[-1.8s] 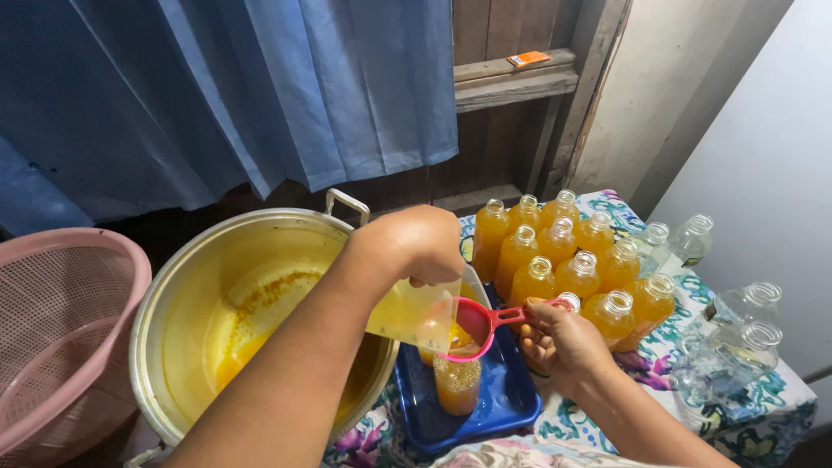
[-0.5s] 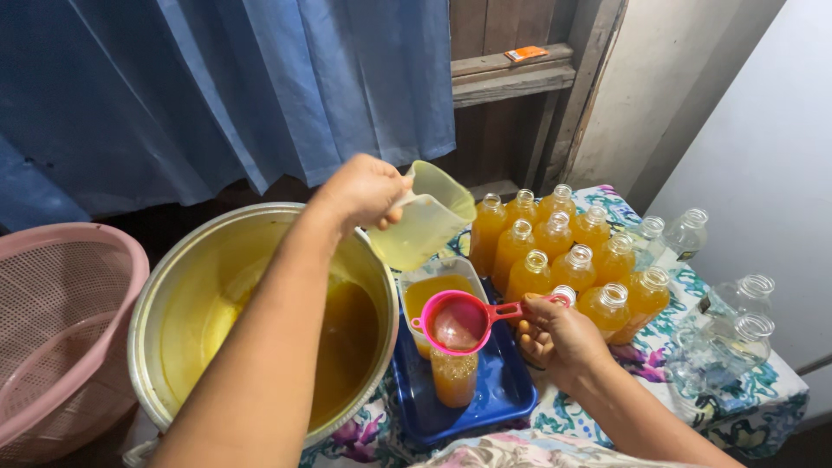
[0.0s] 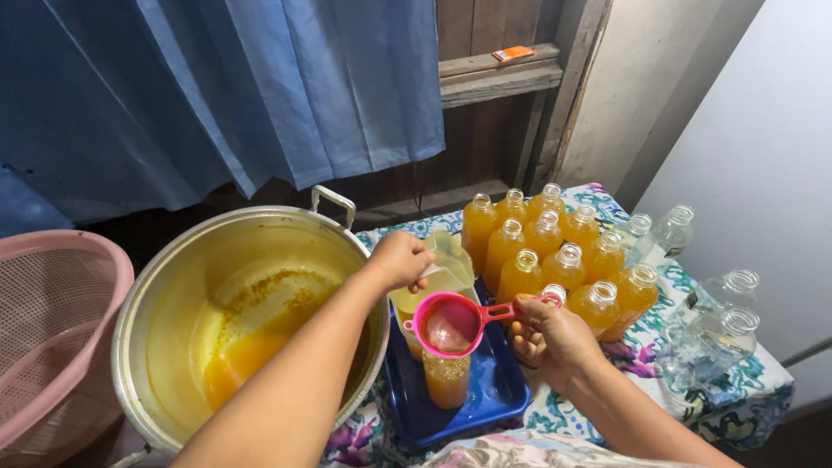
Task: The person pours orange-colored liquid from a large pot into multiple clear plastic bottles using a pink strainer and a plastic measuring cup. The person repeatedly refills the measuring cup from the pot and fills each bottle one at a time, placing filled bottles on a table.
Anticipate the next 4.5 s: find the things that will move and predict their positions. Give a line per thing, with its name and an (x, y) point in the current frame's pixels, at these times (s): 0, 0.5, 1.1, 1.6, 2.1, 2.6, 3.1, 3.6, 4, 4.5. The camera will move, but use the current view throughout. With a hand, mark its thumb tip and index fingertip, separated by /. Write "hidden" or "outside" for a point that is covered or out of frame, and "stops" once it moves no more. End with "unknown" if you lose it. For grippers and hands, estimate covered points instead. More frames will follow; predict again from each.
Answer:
translucent plastic measuring cup: (442, 264) (447, 277) hidden hidden hidden (444, 289) (452, 280) (445, 271) (436, 264) (401, 251)
left hand: (434, 256)/(427, 273) (445, 275)/(438, 279) (459, 290)/(449, 285) (461, 294)/(449, 286) (462, 299)/(450, 288) (448, 281)/(437, 284) (447, 273)/(437, 284) (433, 264)/(431, 274) (413, 250)/(415, 269) (374, 218)/(377, 239)

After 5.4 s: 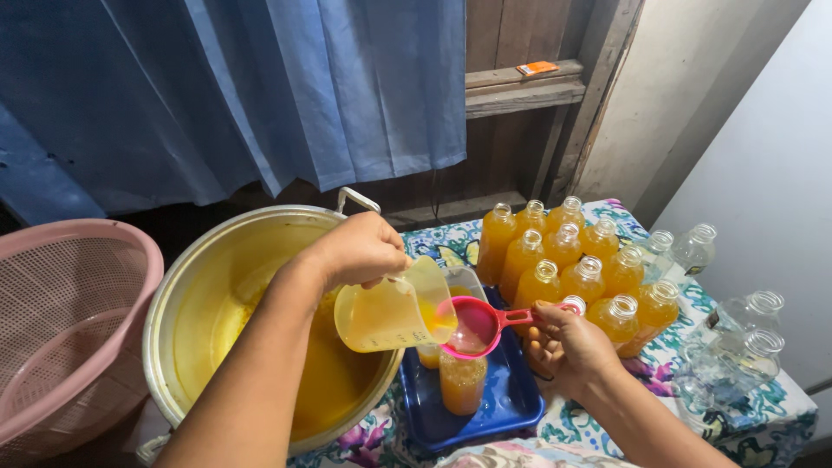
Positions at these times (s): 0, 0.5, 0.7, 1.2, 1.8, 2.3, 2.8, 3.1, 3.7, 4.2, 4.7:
translucent plastic measuring cup: (394, 307) (395, 306) (396, 304) (396, 302) (396, 302) (396, 303) (397, 301) (398, 294) (405, 279) (421, 272) (440, 279)
pink funnel with strainer: (468, 326) (469, 326) (469, 324) (469, 324) (470, 324) (470, 323) (471, 322) (471, 323) (483, 313) (534, 321) (522, 373)
left hand: (400, 265)/(389, 279) (404, 259)/(395, 272) (408, 257)/(400, 271) (409, 257)/(402, 270) (411, 255)/(409, 269) (412, 254)/(410, 268) (405, 254)/(399, 267) (397, 248)/(387, 264) (379, 242)/(384, 261) (395, 235)/(396, 257) (413, 246)/(415, 268)
right hand: (541, 308)/(535, 313) (540, 305)/(533, 312) (540, 305)/(533, 312) (541, 305)/(534, 311) (539, 305)/(533, 313) (540, 306)/(534, 311) (543, 303)/(537, 312) (513, 309)/(508, 320) (509, 312)/(510, 318) (562, 315)/(561, 314) (543, 358)/(547, 347)

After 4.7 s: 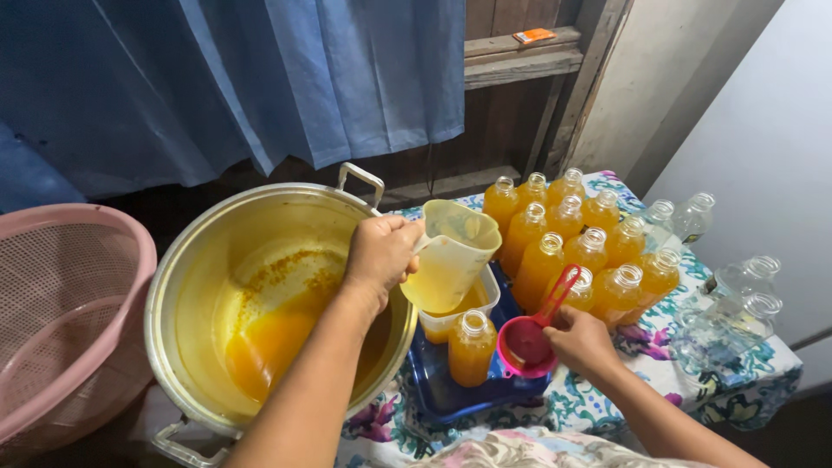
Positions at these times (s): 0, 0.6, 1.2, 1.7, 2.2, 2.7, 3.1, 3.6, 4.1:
translucent plastic measuring cup: (450, 256) (452, 262) (452, 271) (458, 272) (489, 267) (529, 270) (536, 270) (536, 268) (555, 263)
pink funnel with strainer: (528, 346) (520, 347) (512, 369) stops
clear plastic bottle of orange liquid: (471, 350) (471, 350) (471, 357) (476, 355) (550, 318) (648, 352) (625, 351) (610, 348) (607, 343)
left hand: (421, 223)/(424, 246) (422, 231)/(426, 254) (421, 240)/(425, 263) (427, 242)/(433, 263) (459, 234)/(462, 258) (499, 238)/(504, 259) (507, 238)/(508, 262) (508, 238)/(510, 260) (529, 231)/(531, 253)
right hand: (549, 330)/(551, 319) (537, 325)/(542, 307) (469, 351)/(474, 306) (477, 345)/(483, 319) (570, 296)/(593, 282) (660, 327)/(687, 320) (637, 332)/(662, 326) (616, 330)/(639, 322) (663, 306)/(675, 304)

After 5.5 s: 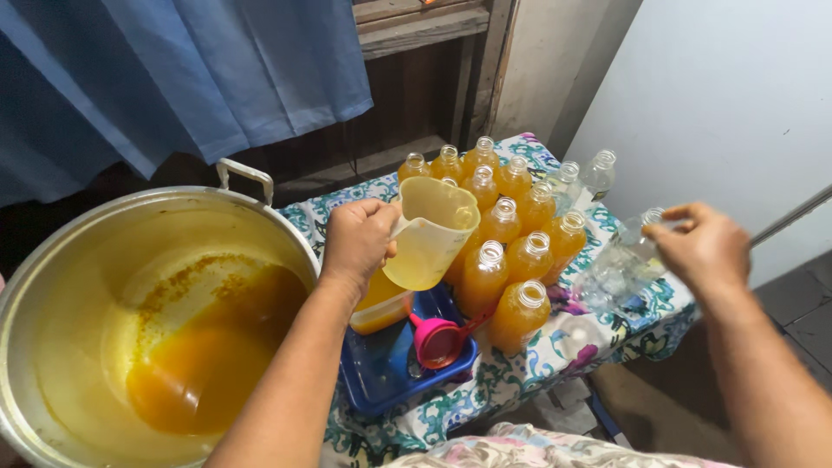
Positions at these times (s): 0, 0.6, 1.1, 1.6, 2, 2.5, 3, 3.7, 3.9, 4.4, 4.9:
translucent plastic measuring cup: (429, 234) (354, 230) (306, 239) (295, 250) (288, 254) (279, 258) (290, 254) (291, 257) (289, 258) (279, 266) (256, 272)
pink funnel with strainer: (438, 342) (438, 342) (438, 342) (438, 342) (438, 342) (424, 343) (402, 353) (402, 353) (402, 353) (402, 353) (420, 349)
empty clear plastic bottle: (637, 264) (513, 225) (370, 338) (357, 355) (380, 350) (380, 350) (372, 348) (388, 326) (370, 336) (358, 360) (358, 360)
left hand: (396, 204)/(403, 227) (316, 202)/(323, 229) (265, 211)/(274, 239) (254, 222)/(261, 251) (247, 228)/(255, 251) (236, 233)/(247, 258) (247, 227)/(257, 252) (251, 229)/(261, 254) (248, 230)/(260, 253) (236, 240)/(243, 268) (212, 245)/(219, 275)
right hand: (647, 232)/(669, 218) (571, 159)/(582, 153) (367, 316)/(376, 289) (373, 341)/(368, 297) (449, 335)/(437, 302) (429, 340)/(429, 309) (385, 300)/(386, 276) (404, 289)/(404, 266) (371, 318)/(381, 291) (418, 289)/(415, 275) (443, 325)/(431, 317)

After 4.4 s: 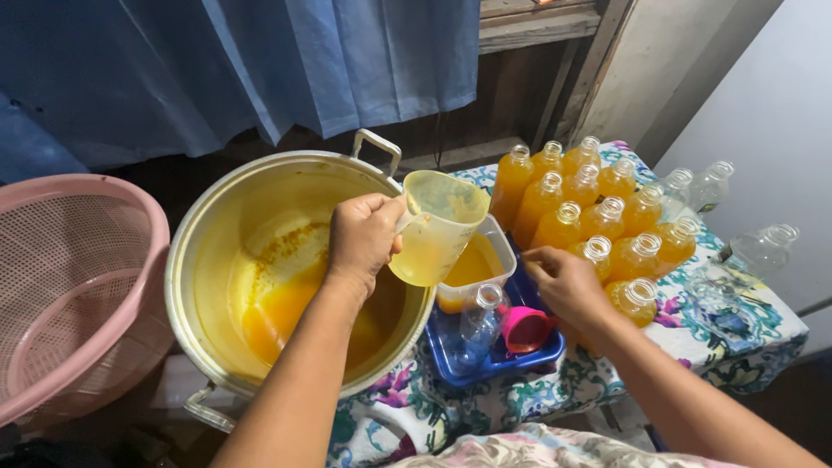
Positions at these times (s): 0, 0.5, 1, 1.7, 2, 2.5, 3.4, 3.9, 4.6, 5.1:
translucent plastic measuring cup: (437, 227) (416, 230) (423, 227) (430, 218) (435, 220) (433, 219) (421, 221) (420, 221) (414, 225) (416, 230)
pink funnel with strainer: (525, 329) (525, 332) (538, 301) (525, 258) (518, 255) (500, 277) (486, 286) (495, 276) (489, 272) (486, 274)
left hand: (402, 199)/(405, 225) (380, 202)/(384, 229) (387, 198)/(389, 225) (391, 194)/(398, 218) (396, 195)/(404, 222) (393, 197)/(401, 225) (380, 200)/(391, 227) (379, 201)/(388, 226) (373, 203)/(382, 229) (376, 208)/(385, 233)
right hand: (531, 272)/(526, 259) (542, 314)/(528, 305) (563, 290)/(546, 275) (540, 253)/(529, 246) (535, 250)/(529, 242) (511, 263)/(515, 260) (495, 268)/(481, 268) (487, 260)/(484, 263) (507, 274)/(483, 258) (498, 284)/(489, 285)

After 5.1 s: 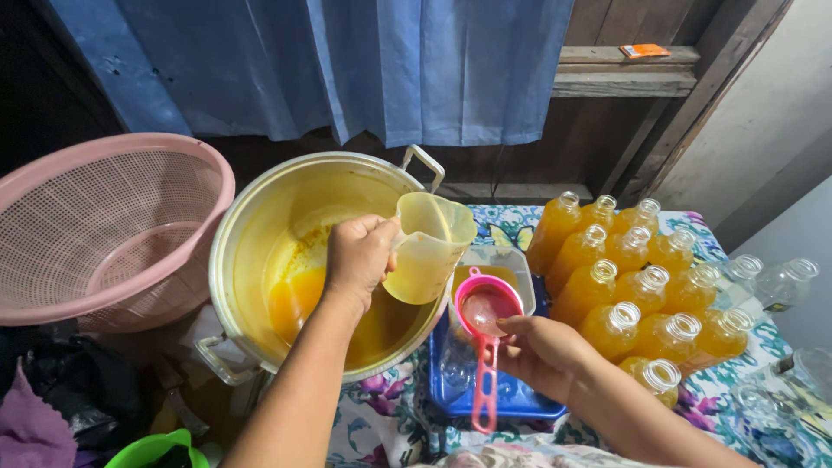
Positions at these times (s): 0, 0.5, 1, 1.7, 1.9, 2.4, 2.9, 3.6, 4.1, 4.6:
square translucent plastic container: (493, 277) (493, 277) (492, 281) (502, 285) (513, 277) (531, 221) (536, 194) (516, 188) stops
left hand: (396, 220)/(398, 245) (395, 218)/(397, 244) (394, 210)/(396, 235) (391, 214)/(394, 240) (393, 215)/(396, 240) (392, 213)/(394, 239) (405, 227)/(406, 247) (402, 234)/(405, 252) (397, 238)/(396, 262) (389, 250)/(394, 263)
right hand: (500, 322)/(493, 322) (495, 305)/(481, 330) (522, 286)/(526, 299) (535, 296)/(529, 293) (547, 286)/(543, 287) (570, 195)/(570, 205) (573, 147)/(562, 147) (542, 132)/(527, 133) (550, 143)/(519, 133) (546, 145)/(517, 137)

